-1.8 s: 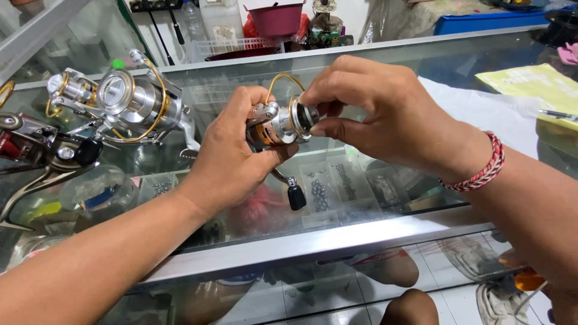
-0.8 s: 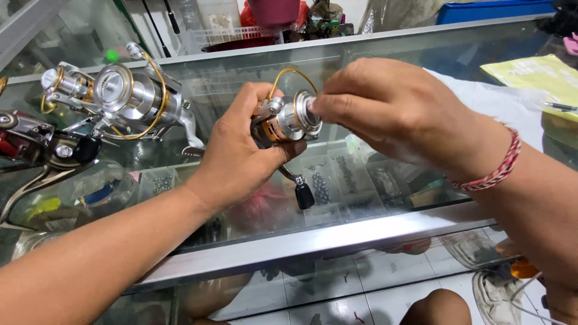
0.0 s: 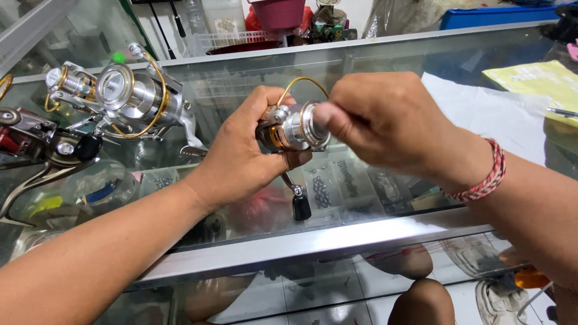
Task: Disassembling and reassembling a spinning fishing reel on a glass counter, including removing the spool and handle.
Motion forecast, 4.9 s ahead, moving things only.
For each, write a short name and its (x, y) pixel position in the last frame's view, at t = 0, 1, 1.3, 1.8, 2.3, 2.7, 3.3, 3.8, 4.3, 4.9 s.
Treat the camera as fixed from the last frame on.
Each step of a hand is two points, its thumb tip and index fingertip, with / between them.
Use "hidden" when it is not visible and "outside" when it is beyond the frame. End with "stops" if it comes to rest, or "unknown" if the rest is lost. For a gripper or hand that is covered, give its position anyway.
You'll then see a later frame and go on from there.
small silver and gold spinning reel: (291, 127) (289, 131) (293, 132) (298, 132) (298, 135) (295, 135) (297, 135) (296, 135) (297, 134) (302, 135)
round silver drag knob: (318, 124) (311, 130) (314, 130) (321, 134) (319, 136) (316, 134) (320, 136) (315, 135) (317, 131) (321, 135)
left hand: (309, 160)/(292, 112) (305, 164)/(294, 115) (304, 168)/(300, 115) (307, 168)/(301, 96) (309, 168)/(303, 100) (311, 170)/(303, 98) (311, 170)/(305, 98) (310, 170)/(306, 97) (309, 168)/(307, 98) (323, 174)/(314, 109)
right hand: (321, 111)/(358, 122) (329, 120)/(313, 120) (332, 128)/(331, 127) (340, 120)/(333, 123) (349, 116)/(339, 115) (316, 132)/(356, 143) (326, 124)/(354, 136) (315, 137)/(352, 137) (305, 149)/(351, 122) (396, 102)/(374, 94)

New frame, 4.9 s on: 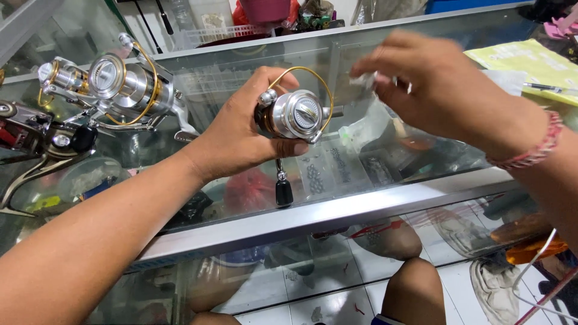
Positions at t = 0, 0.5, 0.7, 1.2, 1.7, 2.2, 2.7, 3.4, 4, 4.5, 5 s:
crumpled white tissue: (364, 81) (350, 74) (343, 71) (355, 121) stops
left hand: (309, 151)/(297, 89) (307, 148)/(286, 106) (309, 150)/(294, 106) (309, 150)/(294, 107) (308, 151)/(294, 108) (307, 147)/(291, 105) (308, 151)/(292, 106) (305, 147)/(301, 88) (303, 149)/(295, 101) stops
right hand: (376, 80)/(354, 73) (316, 99)/(319, 108) (325, 75)/(314, 63) (370, 116)/(345, 86) (309, 107)/(348, 128) (307, 103)/(328, 111) (303, 105)/(339, 103) (329, 159)/(294, 96) (331, 111)/(318, 111) (321, 122)/(317, 107) (322, 115)/(292, 113)

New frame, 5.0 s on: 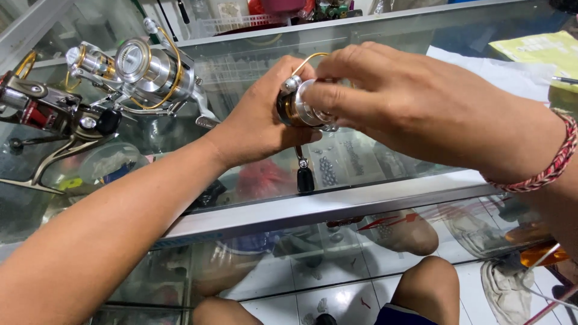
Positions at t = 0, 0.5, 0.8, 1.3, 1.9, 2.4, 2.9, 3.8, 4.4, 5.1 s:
small silver and gold spinning reel: (298, 106) (303, 106) (305, 101) (307, 103) (297, 88) (309, 88) (344, 53) (348, 28) (324, 47) (304, 77)
round silver drag knob: (320, 107) (327, 104) (327, 99) (329, 101) (316, 88) (303, 84) (333, 30) outside (316, 31) (292, 53)
left hand: (324, 137)/(312, 88) (319, 138)/(311, 90) (321, 138)/(313, 90) (323, 140)/(319, 82) (306, 131)/(299, 78) (305, 156)/(322, 58) (282, 120)/(251, 128) (251, 102)/(234, 109) (347, 97)/(300, 20) (325, 97)/(318, 84)
right hand: (342, 103)/(312, 100) (335, 135)/(322, 84) (349, 100)/(338, 89) (341, 94)/(360, 95) (353, 73)/(353, 65) (395, 156)/(382, 175) (416, 120)/(402, 134) (400, 120)/(381, 128) (342, 138)/(338, 141) (335, 122)/(334, 116)

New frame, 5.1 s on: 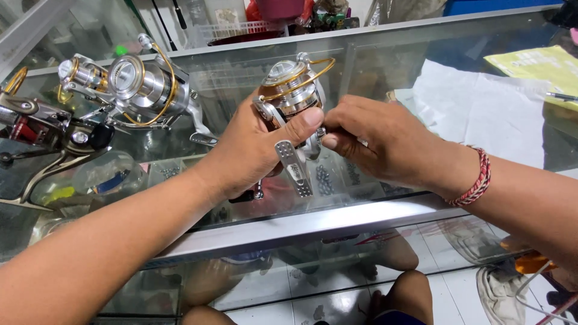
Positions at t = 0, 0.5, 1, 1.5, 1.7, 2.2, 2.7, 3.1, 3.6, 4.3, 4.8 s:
small silver and gold spinning reel: (294, 101) (297, 97) (261, 69) (294, 46) (328, 27) (409, 22) (491, 20) (489, 27) (478, 27) stops
round silver drag knob: (284, 71) (286, 67) (246, 41) (288, 20) hidden hidden hidden hidden hidden (480, 6) (480, 6)
large silver and gold spinning reel: (152, 88) (152, 88) (152, 88) (152, 88) (152, 88) (152, 88) (152, 88) (157, 94) (234, 90) (271, 90) (277, 87)
left hand: (317, 116)/(311, 101) (322, 123)/(319, 94) (296, 90)/(283, 56) (310, 102)/(295, 73) (294, 104)/(281, 130) (286, 86)/(280, 50) (156, 70)/(114, 52) (141, 85)/(126, 84) (225, 93)/(237, 62) (263, 119)/(267, 49) (279, 96)/(279, 55)
right hand: (328, 140)/(327, 133) (328, 138)/(331, 138) (342, 140)/(331, 125) (348, 139)/(335, 133) (362, 108)/(356, 98) (425, 77)/(420, 66) (484, 62)/(481, 55) (485, 75)/(478, 67) (408, 83)/(401, 60) (300, 112)/(308, 110) (300, 114)/(303, 109)

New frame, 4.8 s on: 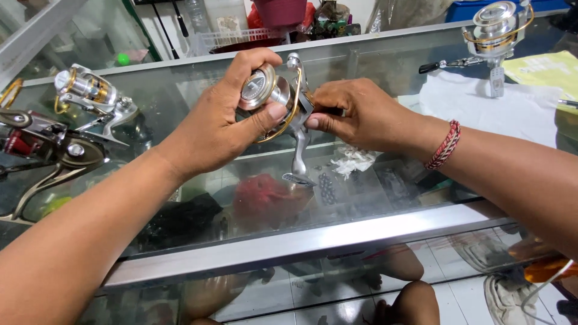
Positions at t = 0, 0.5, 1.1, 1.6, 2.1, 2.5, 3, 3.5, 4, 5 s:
large silver and gold spinning reel: (280, 99) (277, 104) (268, 106) (262, 107) (263, 109) (264, 112) (254, 108) (268, 119) (269, 115) (276, 116)
left hand: (282, 109)/(282, 66) (277, 107)/(280, 72) (271, 106)/(271, 78) (264, 102)/(267, 79) (263, 108)/(263, 75) (264, 109)/(260, 76) (256, 103)/(252, 72) (270, 119)/(269, 84) (266, 118)/(274, 83) (272, 117)/(279, 84)
right hand: (304, 125)/(307, 120) (303, 132)/(309, 128) (304, 136)/(316, 135) (305, 141)/(328, 139) (306, 135)/(318, 130) (308, 143)/(312, 131) (307, 129)/(285, 101) (304, 141)/(302, 126) (309, 130)/(307, 120) (347, 116)/(312, 68)

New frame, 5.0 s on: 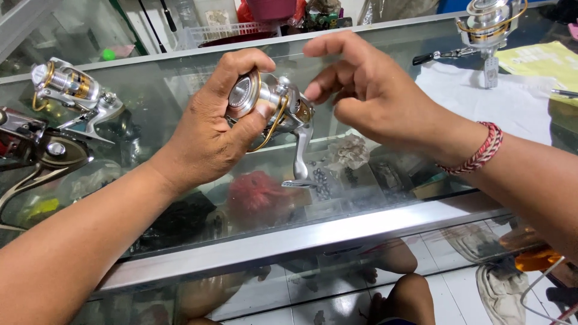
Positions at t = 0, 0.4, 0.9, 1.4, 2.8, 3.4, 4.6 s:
left hand: (266, 107)/(272, 72) (262, 106)/(270, 73) (262, 109)/(272, 72) (261, 105)/(270, 69) (266, 108)/(273, 72) (265, 107)/(275, 67) (268, 104)/(280, 56)
right hand: (343, 107)/(307, 55) (343, 115)/(304, 64) (341, 112)/(303, 57) (340, 111)/(303, 52) (305, 121)/(313, 117) (306, 124)/(302, 113) (316, 112)/(300, 100)

